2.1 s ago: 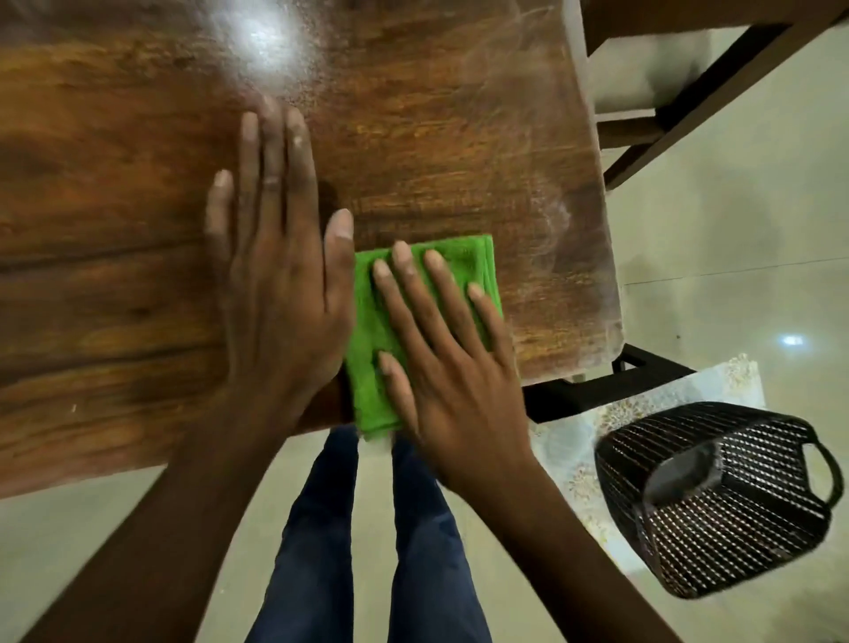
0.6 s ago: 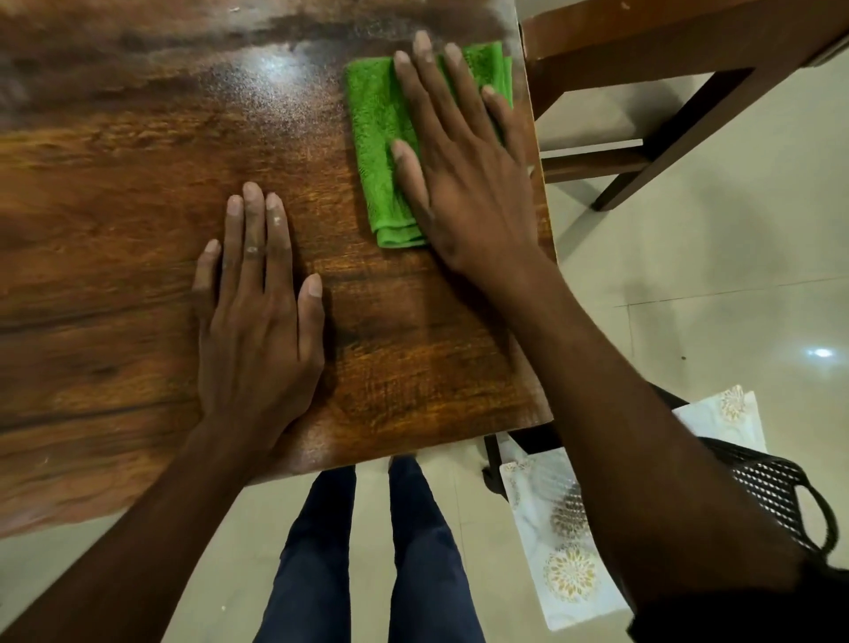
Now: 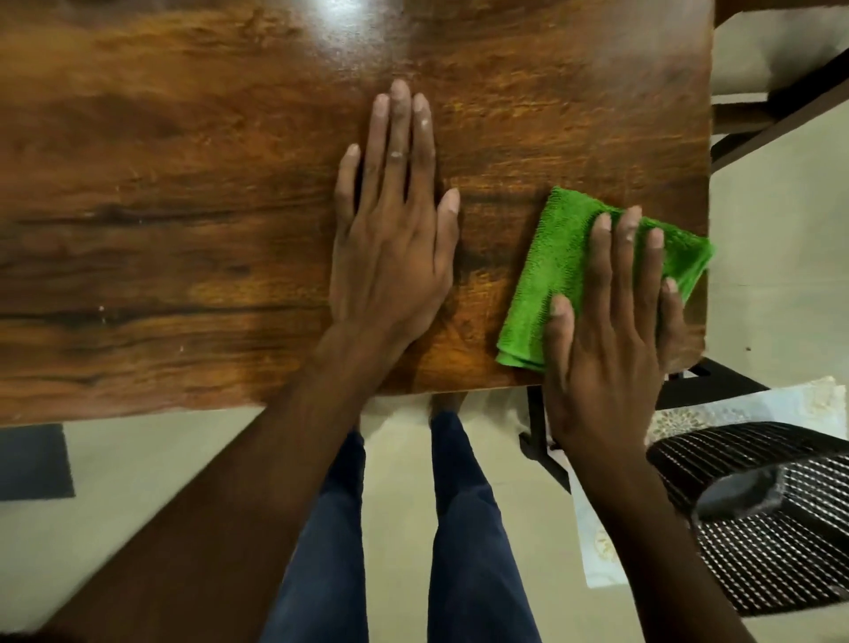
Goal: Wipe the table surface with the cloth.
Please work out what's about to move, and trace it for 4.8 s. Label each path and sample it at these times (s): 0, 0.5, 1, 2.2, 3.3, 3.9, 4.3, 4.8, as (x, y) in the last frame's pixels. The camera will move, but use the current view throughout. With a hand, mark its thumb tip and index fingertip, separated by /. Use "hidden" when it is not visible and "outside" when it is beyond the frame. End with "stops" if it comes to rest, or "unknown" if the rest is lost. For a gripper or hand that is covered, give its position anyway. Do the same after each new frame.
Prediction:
folded green cloth: (600, 285) (326, 322) outside (608, 284) (667, 290) stops
left hand: (446, 184)/(408, 99) (15, 323)/outside outside unknown
right hand: (571, 297)/(621, 225) (285, 336)/(305, 260) outside (592, 285)/(628, 211) unknown

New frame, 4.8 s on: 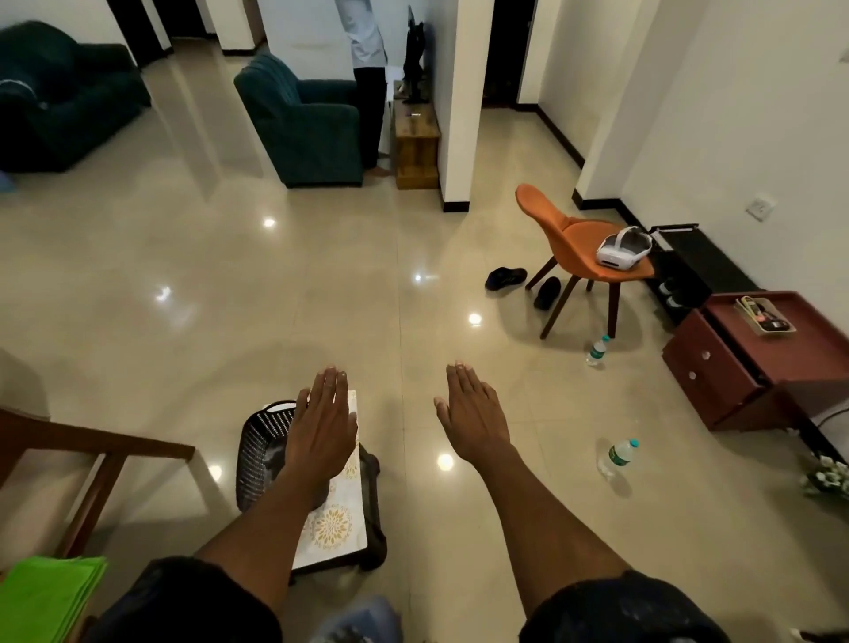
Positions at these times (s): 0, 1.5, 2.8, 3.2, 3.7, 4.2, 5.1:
left hand: (346, 432)/(333, 390) (363, 294)/(341, 278) (180, 285)/(149, 297) (145, 306)/(116, 324) (23, 329)/outside (4, 414)/(13, 447) outside/(32, 586)
right hand: (440, 396)/(453, 365) (421, 242)/(416, 244) (195, 232)/(180, 245) (149, 257)/(134, 275) (28, 287)/(6, 308) outside outside

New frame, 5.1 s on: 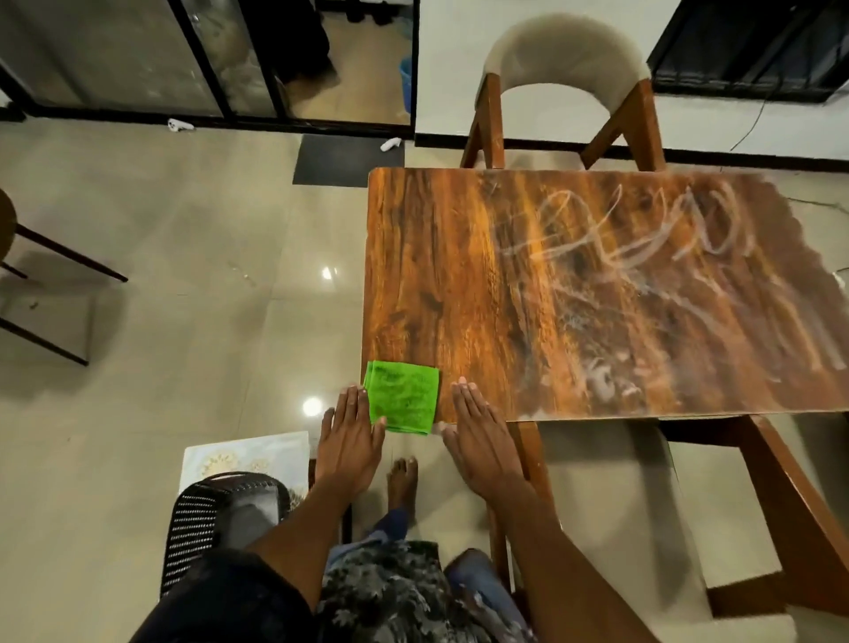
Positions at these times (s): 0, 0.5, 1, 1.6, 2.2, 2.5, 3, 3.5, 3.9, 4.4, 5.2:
folded green cloth: (401, 396) (400, 395) (474, 354) (445, 389) (469, 313) (501, 370) (403, 394) (531, 382) (520, 309) (534, 394) (534, 402)
left hand: (378, 416)/(360, 393) (370, 366)/(354, 344) (394, 350)/(379, 325) (400, 353)/(387, 326) (456, 341)/(440, 316) (468, 379)/(450, 350) (388, 364)/(375, 340) (485, 341)/(470, 315) stops
right hand: (448, 419)/(458, 383) (378, 382)/(393, 355) (460, 339)/(472, 314) (432, 380)/(443, 351) (462, 311)/(468, 287) (487, 366)/(494, 338) (391, 392)/(400, 358) (523, 374)/(533, 345) (515, 303)/(526, 279) (526, 383)/(535, 353) (532, 396)/(539, 364)

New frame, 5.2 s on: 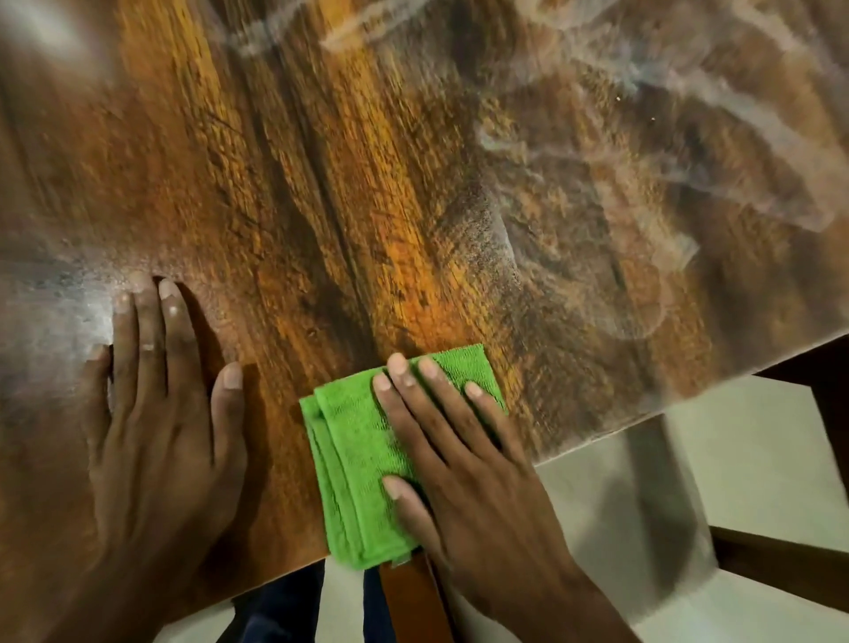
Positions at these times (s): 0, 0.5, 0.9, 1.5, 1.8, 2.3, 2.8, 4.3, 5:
folded green cloth: (409, 453) (481, 158) (552, 373) (512, 152) (582, 312) (529, 117) (630, 296) (544, 354) (551, 333)
left hand: (223, 373)/(161, 296) (390, 271)/(330, 190) (405, 266)/(347, 198) (404, 264)/(348, 190) (407, 268)/(351, 193) (406, 268)/(357, 193) (406, 269)/(359, 193) (403, 270)/(330, 206) outside/(760, 402)
right hand: (390, 474)/(392, 382) (470, 163)/(482, 84) (541, 398)/(546, 320) (470, 139)/(495, 62) (561, 309)/(581, 229) (507, 103)/(524, 27) (612, 294)/(622, 214) (517, 344)/(543, 262) unknown

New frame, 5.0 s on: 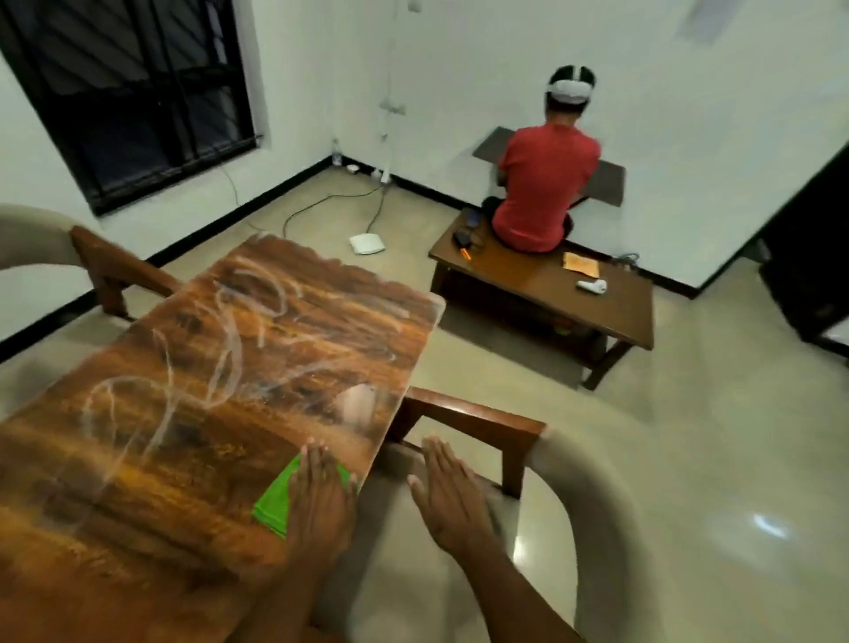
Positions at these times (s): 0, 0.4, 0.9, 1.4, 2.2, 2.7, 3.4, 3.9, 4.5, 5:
left hand: (339, 466)/(320, 476) (460, 514)/(432, 489) (590, 599)/(550, 502) outside outside/(760, 594) (796, 577)/(721, 535) (792, 494)/(716, 460) (737, 443)/(659, 422) (646, 386)/(591, 376) (596, 351)/(546, 349)
right hand: (418, 473)/(426, 435) (516, 539)/(530, 482) (664, 608)/(665, 540) outside outside outside (845, 501)/(799, 464) (752, 445)/(733, 416) (672, 373)/(656, 347) (605, 325)/(588, 304)

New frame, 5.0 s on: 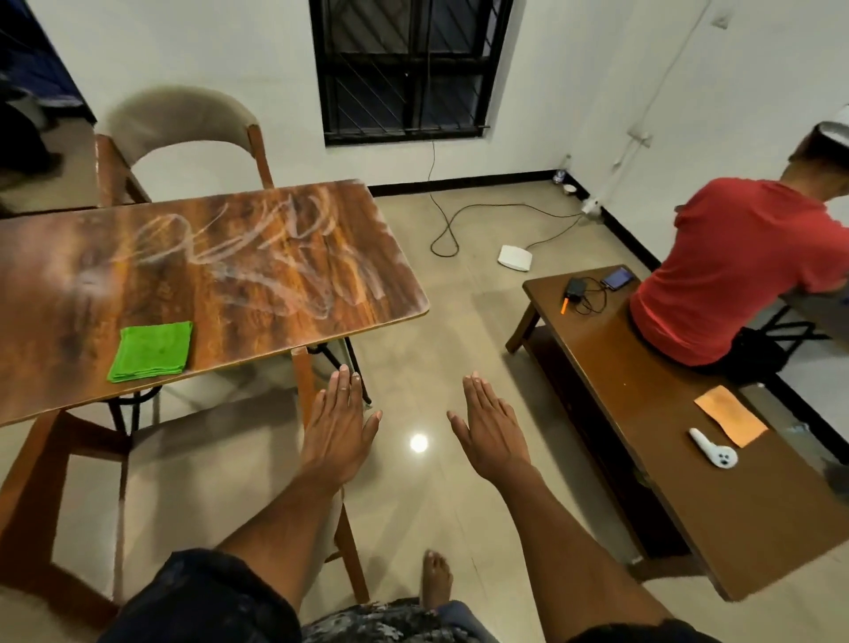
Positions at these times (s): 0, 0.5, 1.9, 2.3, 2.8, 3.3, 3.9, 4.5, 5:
folded green cloth: (151, 351) (151, 351) (151, 351) (151, 351) (151, 351) (195, 331) (193, 293) (222, 287) (236, 305)
left hand: (376, 408)/(352, 372) (384, 379)/(348, 360) (270, 354)/(240, 378) (287, 367)/(265, 378) (151, 361)/(114, 368) (147, 351)/(115, 351) (148, 336)/(117, 335) (176, 316)/(145, 312) (186, 307)/(168, 299)
right hand: (455, 408)/(473, 374) (448, 357)/(453, 335) (290, 298)/(285, 295) (276, 309)/(264, 297) (166, 350)/(154, 328) (189, 341)/(188, 316) (178, 296)/(186, 275) (213, 287)/(216, 267) (221, 307)/(227, 284)

